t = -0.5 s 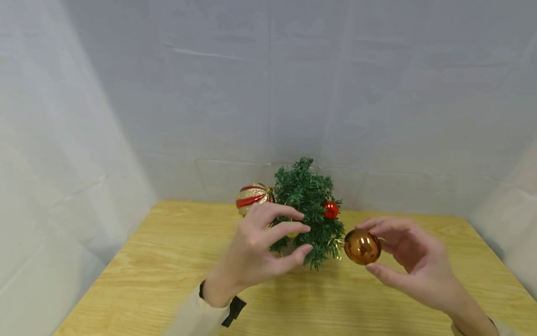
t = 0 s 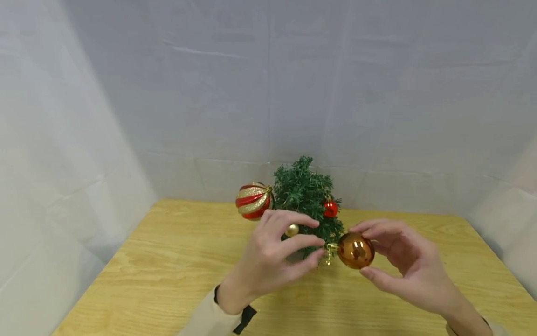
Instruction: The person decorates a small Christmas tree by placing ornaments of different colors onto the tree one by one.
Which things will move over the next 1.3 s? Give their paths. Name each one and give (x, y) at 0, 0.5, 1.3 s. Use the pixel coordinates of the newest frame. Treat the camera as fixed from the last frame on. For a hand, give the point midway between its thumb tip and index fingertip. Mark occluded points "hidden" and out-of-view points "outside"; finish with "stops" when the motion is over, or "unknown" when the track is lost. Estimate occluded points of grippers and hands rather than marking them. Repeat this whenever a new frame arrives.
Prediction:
right hand: (354, 251) (348, 255) (325, 252)

